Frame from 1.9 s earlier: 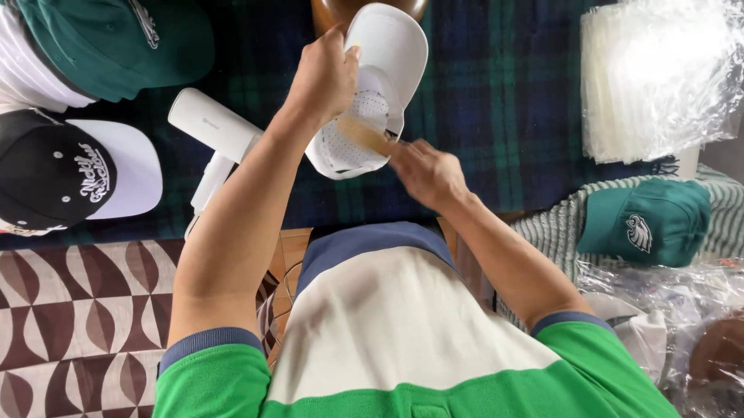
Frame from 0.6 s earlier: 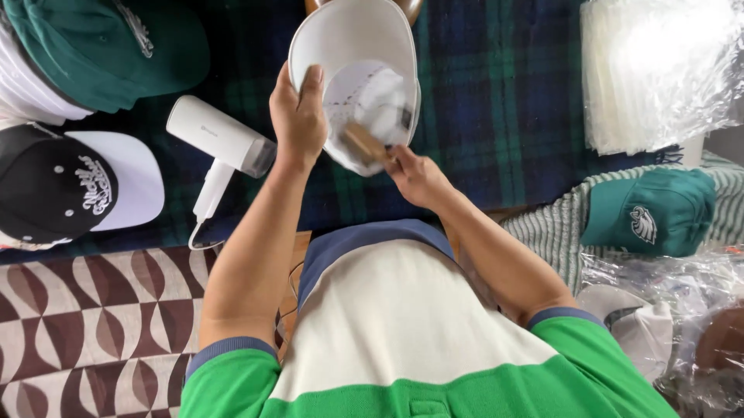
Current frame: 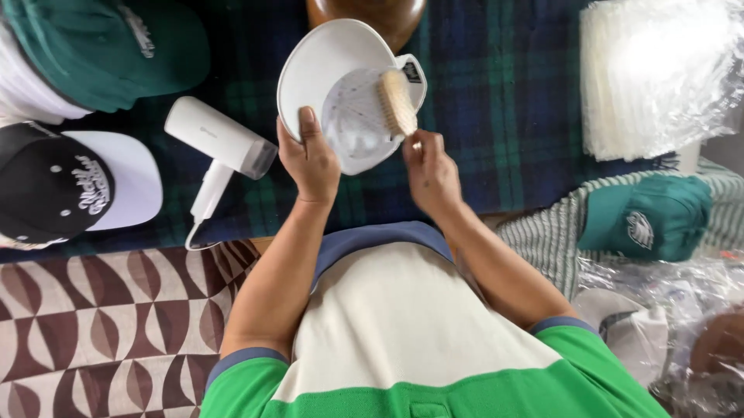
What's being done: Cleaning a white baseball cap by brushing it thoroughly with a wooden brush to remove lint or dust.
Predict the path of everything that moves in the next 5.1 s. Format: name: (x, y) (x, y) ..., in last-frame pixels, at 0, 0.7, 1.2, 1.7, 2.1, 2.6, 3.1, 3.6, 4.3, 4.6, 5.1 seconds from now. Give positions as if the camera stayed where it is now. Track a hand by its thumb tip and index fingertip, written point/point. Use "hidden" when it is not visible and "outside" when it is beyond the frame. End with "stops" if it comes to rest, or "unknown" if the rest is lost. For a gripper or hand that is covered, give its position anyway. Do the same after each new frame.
white baseball cap: (346, 93) (383, 82) (369, 97) (371, 86) (366, 98) (365, 85) (366, 89) (370, 80) (364, 110) (361, 108) (379, 140)
wooden brush: (399, 107) (377, 150) (367, 117) (382, 152) (368, 135) (382, 163) (372, 164) (384, 117) (411, 113) (419, 113) (412, 112)
left hand: (307, 108)/(301, 96) (356, 34)/(359, 21) (354, 39)/(348, 38) (352, 37)/(351, 33) (351, 41)/(346, 46) (344, 27)/(334, 19) (345, 38)/(340, 44) (332, 55)/(334, 41) (316, 123)/(309, 112) (314, 128)/(303, 113) (334, 195)/(315, 170)
right hand: (410, 147)/(415, 139) (397, 165)/(395, 159) (399, 136)/(394, 130) (403, 168)/(396, 166) (400, 150)/(390, 146) (405, 180)/(392, 164) (399, 178)/(386, 165) (406, 147)/(406, 138) (417, 150)/(423, 141) (429, 142)/(437, 132) (426, 132)/(428, 115)

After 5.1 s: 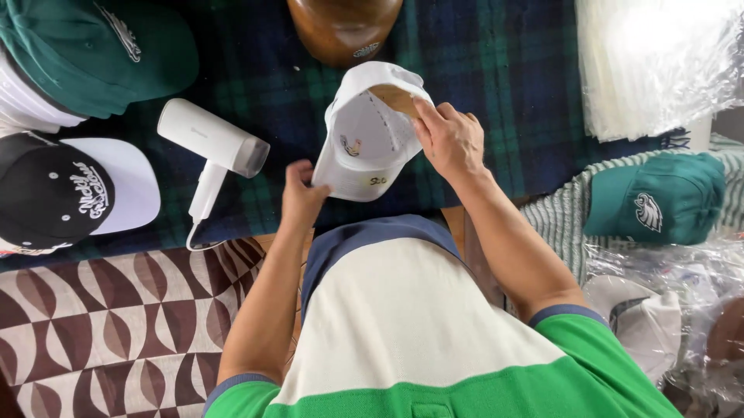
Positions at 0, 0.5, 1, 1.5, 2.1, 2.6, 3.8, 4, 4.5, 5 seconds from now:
white baseball cap: (370, 132) (360, 112) (372, 117) (362, 111) (365, 111) (364, 124) (361, 111) (369, 113) (360, 137) (348, 120)
wooden brush: (400, 101) (371, 118) (358, 130) (368, 119) (352, 137) (385, 118) (355, 133) (350, 129) (386, 111) (353, 117)
left hand: (328, 190)/(308, 166) (340, 147)/(324, 138) (336, 153)/(334, 157) (338, 160)/(335, 158) (344, 160)/(340, 158) (326, 159)/(326, 163) (316, 153)/(316, 155) (330, 161)/(330, 162) (315, 150)/(314, 150) (311, 111)/(309, 109)
right hand: (415, 121)/(416, 104) (399, 160)/(397, 141) (378, 156)/(383, 152) (382, 143)/(380, 130) (375, 162)/(378, 157) (401, 139)/(410, 140) (381, 153)/(381, 147) (368, 149)/(368, 139) (405, 134)/(409, 127) (377, 149)/(376, 138)

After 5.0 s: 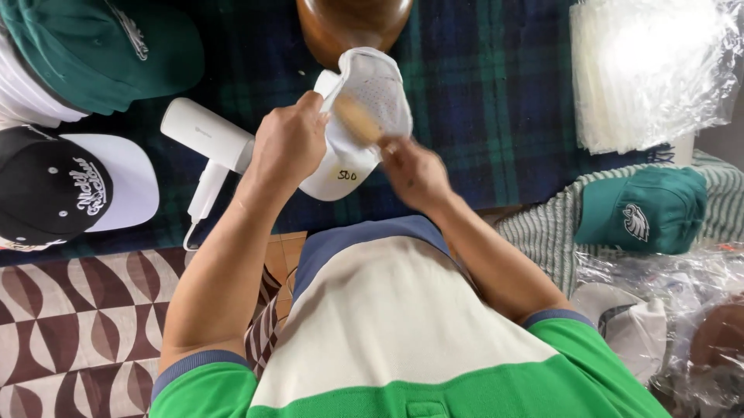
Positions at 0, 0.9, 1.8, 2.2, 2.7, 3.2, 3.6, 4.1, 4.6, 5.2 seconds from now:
white baseball cap: (358, 125) (352, 114) (346, 87) (352, 88) (350, 85) (356, 90) (377, 79) (385, 82) (379, 85) (372, 129)
wooden brush: (362, 123) (401, 22) (359, 135) (389, 107) (354, 144) (380, 111) (372, 147) (371, 151) (375, 162) (401, 64)
left hand: (323, 116)/(321, 114) (309, 115)/(277, 81) (299, 97)/(307, 90) (312, 108)/(314, 95) (312, 104)/(309, 88) (322, 110)/(317, 95) (338, 68)/(338, 49) (351, 59)/(357, 49) (339, 52)/(345, 39) (353, 155)/(331, 102)
right hand: (383, 155)/(383, 145) (383, 78)/(397, 70) (382, 153)/(378, 145) (398, 139)/(400, 119) (370, 180)/(370, 161) (388, 149)/(395, 130) (400, 164)/(392, 142) (405, 165)/(400, 143) (393, 176)/(390, 165) (416, 113)/(427, 88)

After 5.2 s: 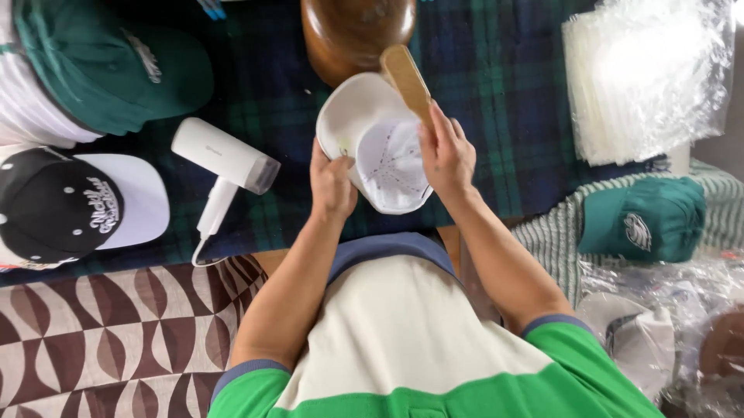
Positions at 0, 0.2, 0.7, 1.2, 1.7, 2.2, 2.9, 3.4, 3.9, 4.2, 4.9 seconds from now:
white baseball cap: (375, 144) (379, 141) (353, 135) (375, 152) (368, 146) (371, 98) (361, 35) (367, 78) (367, 135) (371, 141) (367, 136)
wooden brush: (410, 87) (373, 119) (459, 123) stops
left hand: (358, 169)/(336, 118) (347, 170)/(328, 128) (309, 143)/(301, 124) (364, 215)/(380, 210) (313, 118)/(309, 118) (313, 84)/(312, 71) (297, 8)/outside (294, 41)/(309, 31) (303, 86)/(302, 62) (316, 90)/(321, 85) (320, 170)/(314, 165)
right hand: (418, 128)/(429, 104) (402, 153)/(400, 141) (459, 145)/(460, 144) (417, 108)/(408, 97) (401, 113)/(400, 97) (423, 53)/(424, 29) outside (425, 38)/(418, 28) (409, 75)/(406, 50) (404, 62)/(392, 57) (420, 158)/(421, 148)

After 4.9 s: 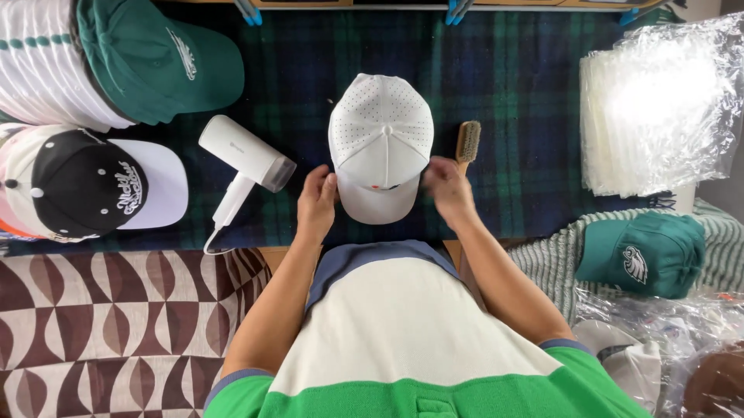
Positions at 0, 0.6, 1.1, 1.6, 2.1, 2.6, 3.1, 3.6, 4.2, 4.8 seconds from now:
wooden brush: (466, 151) (466, 151) (466, 151) (466, 151) (466, 151) (466, 154) (474, 118) (410, 68) (434, 73) (453, 63)
left hand: (332, 174)/(327, 169) (365, 77)/(367, 92) (366, 75)/(367, 91) (367, 70)/(358, 83) (343, 180)/(346, 182) (341, 190)/(326, 171) (398, 166)/(372, 137) (386, 145)/(360, 115) (389, 126)/(354, 92) (388, 119)/(359, 97)
right hand: (429, 172)/(430, 162) (387, 79)/(383, 78) (390, 79)/(385, 75) (401, 74)/(405, 86) (431, 100)/(416, 97) (459, 178)/(481, 176) (464, 151)/(474, 137) (433, 94)/(428, 78) (453, 111)/(449, 97) (466, 105)/(465, 93)

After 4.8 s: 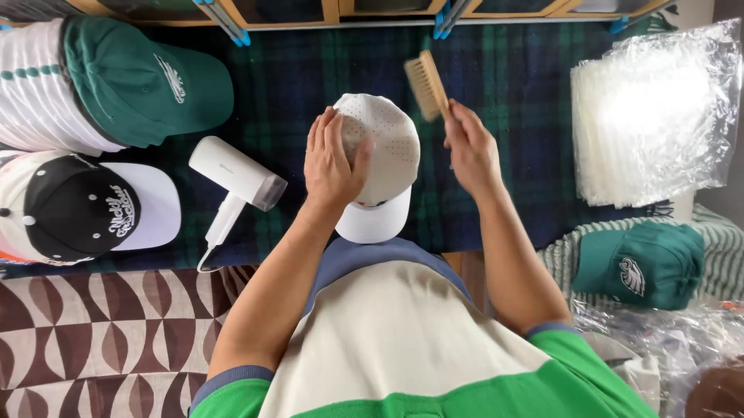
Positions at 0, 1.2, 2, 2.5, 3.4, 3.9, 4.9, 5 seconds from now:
wooden brush: (430, 89) (422, 141) (423, 140) (427, 170) (422, 177) (393, 238) (433, 155) (431, 171)
left hand: (372, 141)/(343, 120) (345, 102)/(346, 101) (342, 103)/(337, 105) (340, 104)/(343, 113) (339, 106)/(343, 115) (338, 101)/(346, 118) (309, 114)/(328, 122) (302, 146)/(312, 142)
right hand: (451, 126)/(450, 113) (434, 172)/(437, 147) (429, 138)/(428, 142) (433, 203)/(442, 179) (429, 204)/(431, 187) (414, 243)/(411, 228) (439, 172)/(430, 179) (440, 183)/(432, 188)

